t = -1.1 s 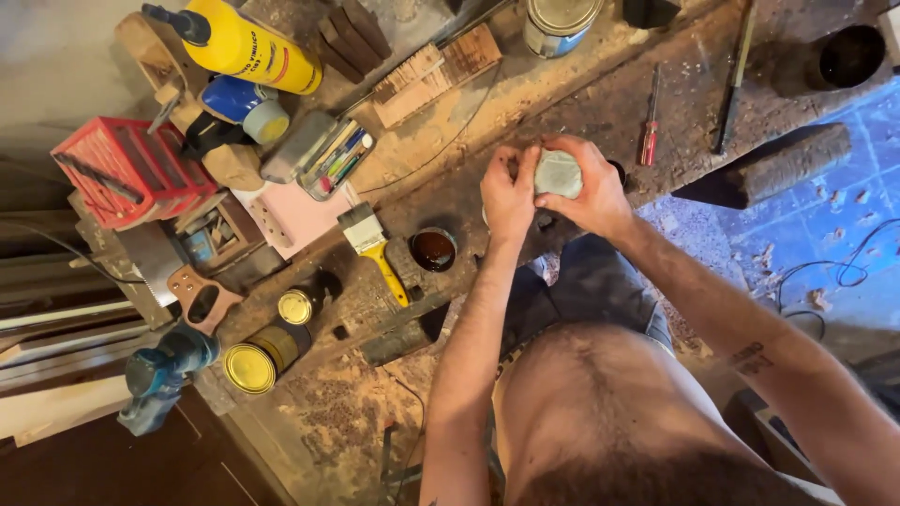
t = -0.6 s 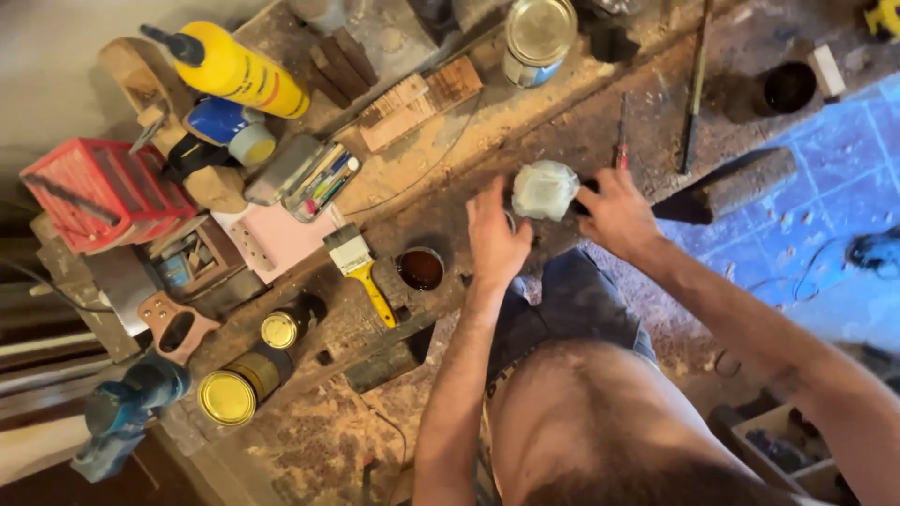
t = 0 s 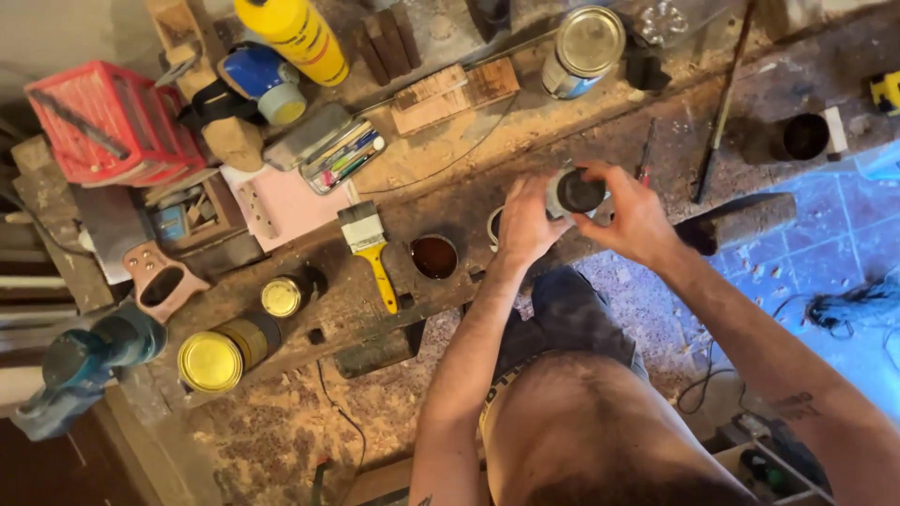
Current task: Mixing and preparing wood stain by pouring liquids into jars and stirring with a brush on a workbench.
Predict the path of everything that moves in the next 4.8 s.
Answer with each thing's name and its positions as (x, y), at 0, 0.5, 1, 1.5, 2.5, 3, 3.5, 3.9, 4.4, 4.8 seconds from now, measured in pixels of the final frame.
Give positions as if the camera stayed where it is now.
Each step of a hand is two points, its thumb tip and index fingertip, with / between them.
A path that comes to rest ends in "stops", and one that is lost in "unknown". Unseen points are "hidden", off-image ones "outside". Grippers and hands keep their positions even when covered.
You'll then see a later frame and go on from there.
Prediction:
yellow-handled paintbrush: (368, 249) (368, 249) (368, 249) (367, 242) (738, 476) outside (666, 426) (515, 340) (421, 211) (435, 201)
small cup of dark stain: (433, 256) (433, 256) (433, 256) (433, 256) (433, 256) (433, 256) (433, 256) (433, 256) (433, 244) (437, 238)
left hand: (574, 216)/(557, 174) (569, 217)/(557, 182) (509, 243)/(481, 201) (387, 279)/(362, 281) outside outside outside (544, 408)/(550, 412) (457, 277)/(402, 229) (449, 268)/(415, 215)
right hand: (571, 216)/(585, 181) (558, 217)/(582, 183) (554, 240)/(604, 174) (441, 302)/(448, 235) outside outside outside outside (558, 441)/(565, 447) (555, 288)/(606, 262)

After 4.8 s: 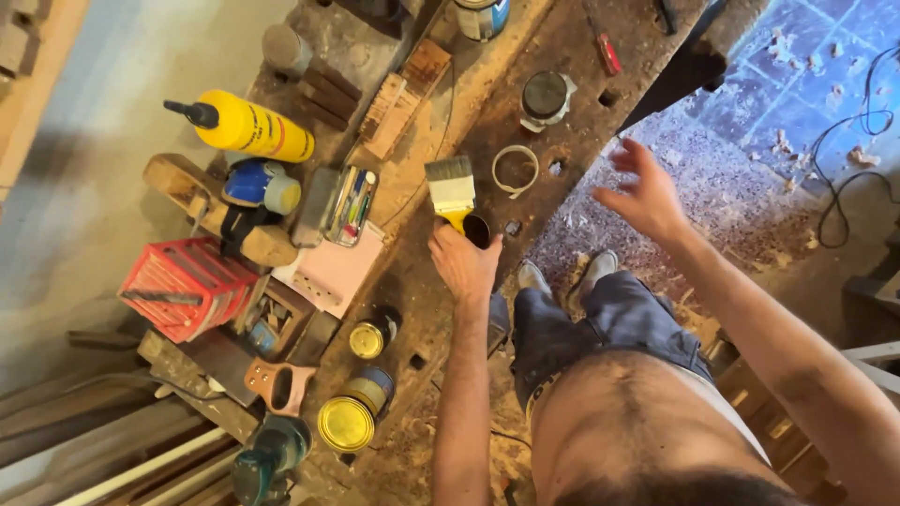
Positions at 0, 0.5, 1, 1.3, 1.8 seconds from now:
yellow-handled paintbrush: (453, 200) (448, 203) (577, 176) (788, 98) outside
small cup of dark stain: (475, 229) (475, 239) (562, 240) (691, 193) outside
left hand: (497, 243)/(440, 218) (486, 247)/(440, 226) (598, 237)/(558, 210) (773, 185)/(751, 133) outside
right hand: (593, 197)/(625, 145) (514, 236)/(520, 216) (625, 209)/(607, 199) (835, 171)/(806, 162) outside

